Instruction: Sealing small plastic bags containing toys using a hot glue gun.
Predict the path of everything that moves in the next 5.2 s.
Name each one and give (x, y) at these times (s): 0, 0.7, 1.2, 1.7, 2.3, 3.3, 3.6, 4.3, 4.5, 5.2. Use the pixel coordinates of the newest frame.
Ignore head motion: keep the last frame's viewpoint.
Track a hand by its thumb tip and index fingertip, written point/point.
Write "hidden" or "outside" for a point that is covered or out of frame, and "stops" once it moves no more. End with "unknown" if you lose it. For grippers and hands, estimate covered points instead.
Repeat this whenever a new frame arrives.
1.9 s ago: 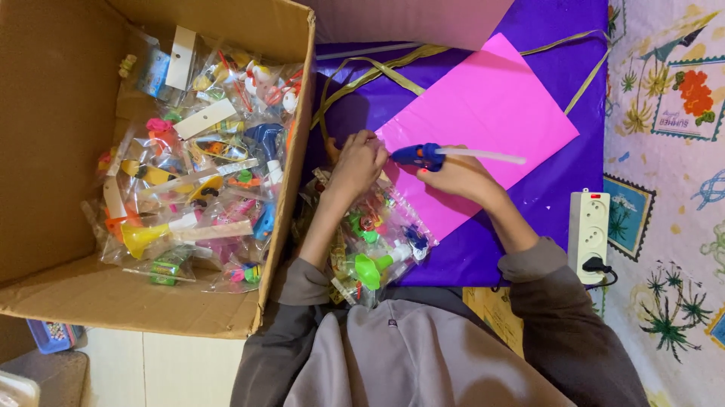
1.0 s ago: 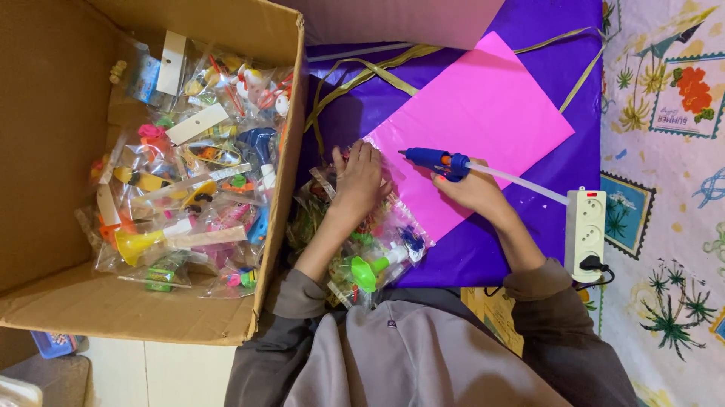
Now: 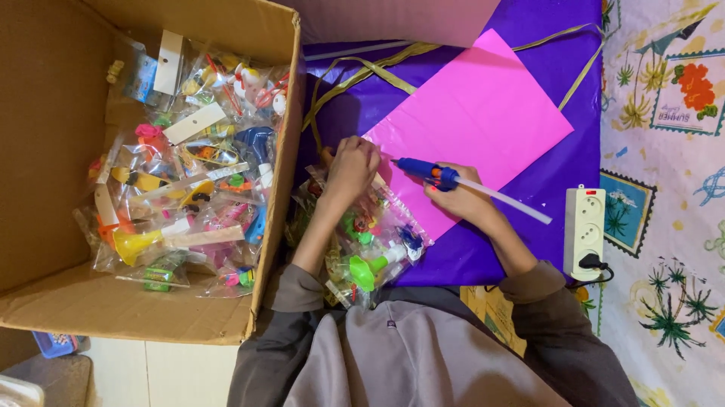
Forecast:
blue hot glue gun: (429, 172) (409, 167) (407, 168) (408, 169) (410, 163) (444, 169) (445, 174) (412, 173) stops
left hand: (374, 154)/(372, 151) (376, 147)/(374, 151) (377, 148)/(375, 151) (375, 148)/(374, 152) (376, 153)/(375, 152) (386, 179)/(379, 161) (383, 158)/(379, 156) (379, 149)/(377, 155) stops
right hand: (423, 189)/(429, 185) (407, 183)/(416, 177) (406, 183)/(417, 181) (409, 185)/(420, 187) (409, 183)/(421, 184) (435, 183)/(442, 185) (438, 191)/(444, 190) (410, 190)/(419, 182) (410, 189)/(419, 183) (412, 193)/(424, 191)

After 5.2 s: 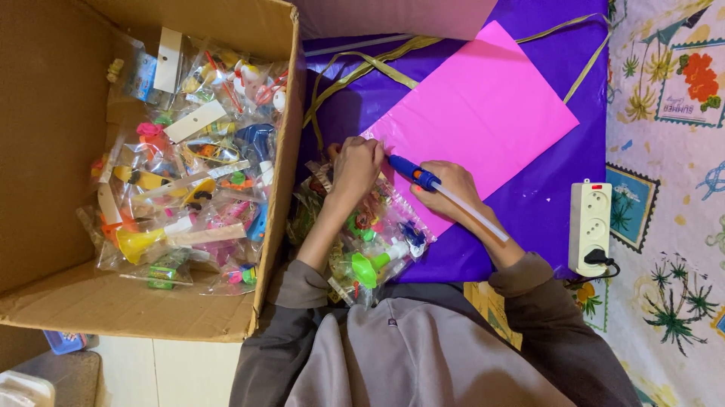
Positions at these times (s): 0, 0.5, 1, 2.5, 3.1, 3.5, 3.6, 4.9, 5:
blue hot glue gun: (416, 173) (416, 172) (434, 168) (422, 181) (416, 178) (418, 179) (419, 179) (445, 179) (448, 180)
left hand: (381, 145)/(380, 151) (381, 148)/(380, 150) (389, 167)/(385, 162) (383, 157)/(382, 159) (383, 157)/(382, 161) (383, 157)/(383, 160) (383, 158)/(383, 160) (387, 185)/(387, 164) (387, 179)/(388, 164)
right hand: (414, 191)/(426, 189) (419, 189)/(429, 191) (428, 186)/(436, 187) (418, 198)/(424, 186) (414, 195)/(423, 189) (416, 196)/(428, 194) (417, 196)/(428, 195) (440, 197)/(449, 202) (440, 200)/(448, 203)

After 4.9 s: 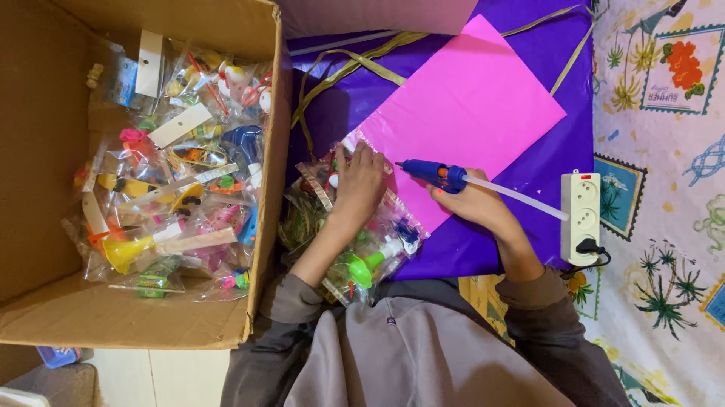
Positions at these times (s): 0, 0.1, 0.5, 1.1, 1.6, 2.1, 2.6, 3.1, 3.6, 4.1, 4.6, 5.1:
blue hot glue gun: (436, 174) (439, 175) (440, 179) (420, 180) (417, 178) (416, 180) (416, 181) (433, 181) (437, 183) (439, 184) (435, 185) (423, 185)
left hand: (378, 183)/(378, 162) (379, 177)/(379, 162) (380, 169)/(379, 164) (379, 160)/(376, 162) (381, 161)/(377, 163) (380, 161)/(377, 163) (381, 165)/(377, 165) (376, 175)/(379, 167) (374, 177)/(379, 170) (380, 175)/(383, 163) stops
right hand: (432, 193)/(441, 198) (432, 196)/(441, 198) (431, 196)/(435, 193) (414, 194)/(423, 191) (411, 193)/(421, 189) (412, 195)/(421, 190) (412, 197)/(421, 196) (429, 200)/(439, 199) (433, 201)/(439, 196) (430, 202)/(436, 193) (429, 203)/(434, 195) (417, 197)/(428, 195)

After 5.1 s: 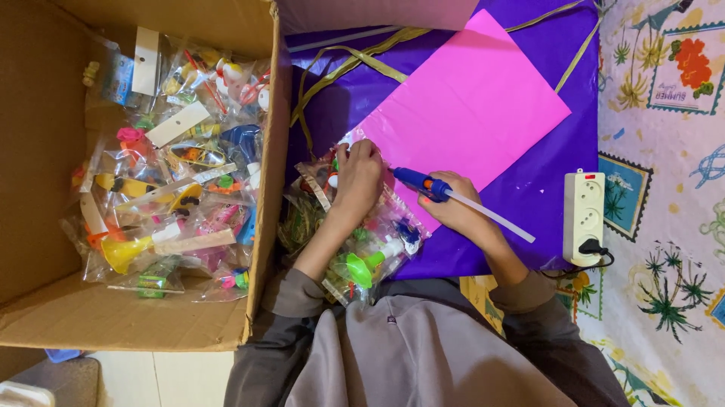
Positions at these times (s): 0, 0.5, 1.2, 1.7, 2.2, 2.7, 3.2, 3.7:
blue hot glue gun: (424, 184) (422, 185) (418, 184) (416, 178) (436, 180) (457, 186) (463, 197) hidden
left hand: (379, 170)/(377, 160) (378, 170)/(378, 159) (378, 170)/(378, 160) (381, 173)/(380, 164) (380, 183)/(384, 171) (382, 184)/(389, 173) (372, 170)/(373, 150) (360, 147)/(361, 137)
right hand: (417, 196)/(428, 194) (417, 199)/(426, 194) (419, 202)/(426, 200) (417, 195)/(427, 196) (436, 204)/(440, 185) (474, 210)/(470, 180) (491, 220)/(476, 190) (441, 193)/(424, 167)

